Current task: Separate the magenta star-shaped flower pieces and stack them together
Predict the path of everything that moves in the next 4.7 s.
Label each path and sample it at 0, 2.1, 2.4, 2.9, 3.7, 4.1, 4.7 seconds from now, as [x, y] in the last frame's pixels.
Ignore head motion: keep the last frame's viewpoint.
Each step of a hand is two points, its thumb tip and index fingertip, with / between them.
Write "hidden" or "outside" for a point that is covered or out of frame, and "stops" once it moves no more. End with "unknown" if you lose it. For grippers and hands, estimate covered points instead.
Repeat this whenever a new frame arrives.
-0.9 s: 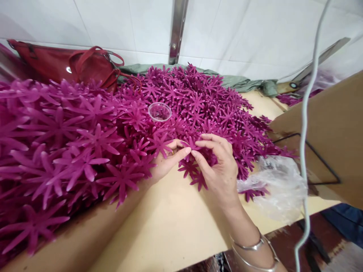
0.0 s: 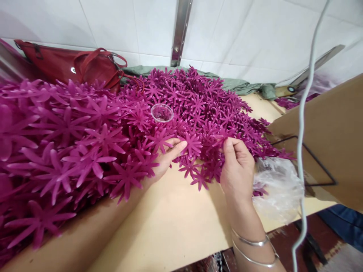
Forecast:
left hand: [187, 142]/[188, 147] [191, 147]/[194, 147] [187, 145]/[191, 140] [191, 148]/[188, 142] [187, 142]/[185, 142] [192, 151]/[190, 145] [190, 150]/[189, 143]
right hand: [225, 141]/[219, 143] [198, 148]/[200, 142] [228, 143]/[225, 140] [193, 152]/[195, 149] [200, 149]/[202, 148] [198, 150]/[196, 149] [195, 151]/[201, 141]

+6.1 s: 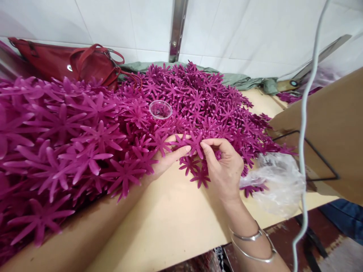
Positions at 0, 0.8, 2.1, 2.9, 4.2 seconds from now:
stack of magenta flower pieces: [194, 144] [193, 144] [193, 144] [193, 143] [187, 138]
right hand: [204, 144]/[202, 145] [199, 144]/[201, 140] [201, 144]/[204, 144] [200, 144]/[199, 147] [198, 144]/[208, 135]

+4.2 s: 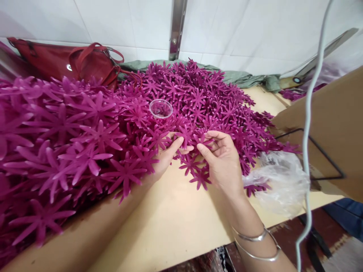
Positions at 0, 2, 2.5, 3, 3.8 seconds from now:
right hand: [200, 143]/[210, 134] [201, 143]/[206, 137] [213, 138]/[222, 135] [214, 138]/[213, 144] [196, 146]/[197, 139]

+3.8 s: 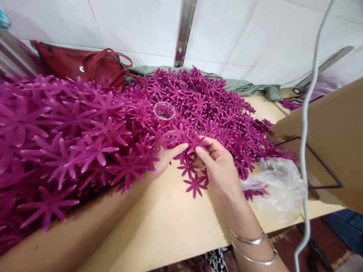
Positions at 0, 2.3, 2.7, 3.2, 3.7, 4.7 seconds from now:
stack of magenta flower pieces: [189, 141] [189, 143] [192, 145] [181, 138] [190, 144] [192, 144]
magenta star-shaped flower piece: hidden hidden hidden [183, 163] [178, 194] [178, 194]
left hand: [189, 142]/[187, 130] [187, 143]/[188, 133] [189, 143]/[188, 131] [187, 138]/[186, 142] [193, 145]/[193, 146] [193, 145]/[195, 144]
right hand: [196, 147]/[198, 141] [195, 147]/[197, 143] [197, 147]/[198, 150] [192, 156]/[195, 157] [194, 149]/[195, 149] [196, 148]/[197, 146]

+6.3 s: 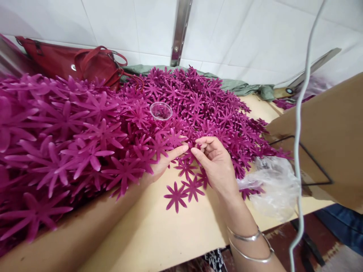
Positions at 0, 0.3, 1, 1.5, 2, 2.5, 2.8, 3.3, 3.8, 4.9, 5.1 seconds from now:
stack of magenta flower pieces: [189, 143] [190, 144] [182, 140] [176, 137] [175, 139] [174, 140] [180, 148] [179, 147] hidden [181, 143] [178, 143]
right hand: [193, 149]/[198, 142] [190, 152]/[197, 142] [225, 137]/[227, 137] [212, 140]/[217, 133] [196, 146]/[202, 141] [197, 144]/[200, 156] [192, 147]/[198, 162] [195, 148]/[200, 163] [217, 137]/[218, 150] [198, 190]/[190, 187] [212, 189]/[206, 181]

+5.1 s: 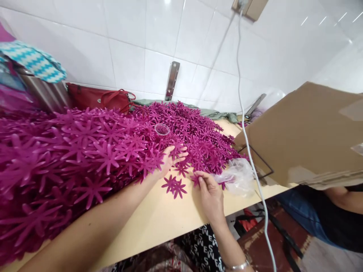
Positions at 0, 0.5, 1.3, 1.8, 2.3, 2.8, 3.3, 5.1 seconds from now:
stack of magenta flower pieces: [175, 150] [173, 153] [176, 153] [175, 149] [178, 148] [183, 149] [184, 147] [175, 142]
magenta star-shaped flower piece: [196, 178] [195, 176] [190, 188] stops
left hand: [176, 145]/[181, 147] [183, 150]/[178, 149] [184, 148]/[180, 150] [180, 146]/[177, 147] [182, 147]/[177, 149] stops
right hand: [200, 177]/[196, 174] [201, 176]/[199, 170] [187, 147]/[187, 154] [199, 146]/[197, 147] [195, 146]/[197, 148] [188, 148]/[194, 149] [189, 145]/[195, 148] [178, 142]/[178, 137]

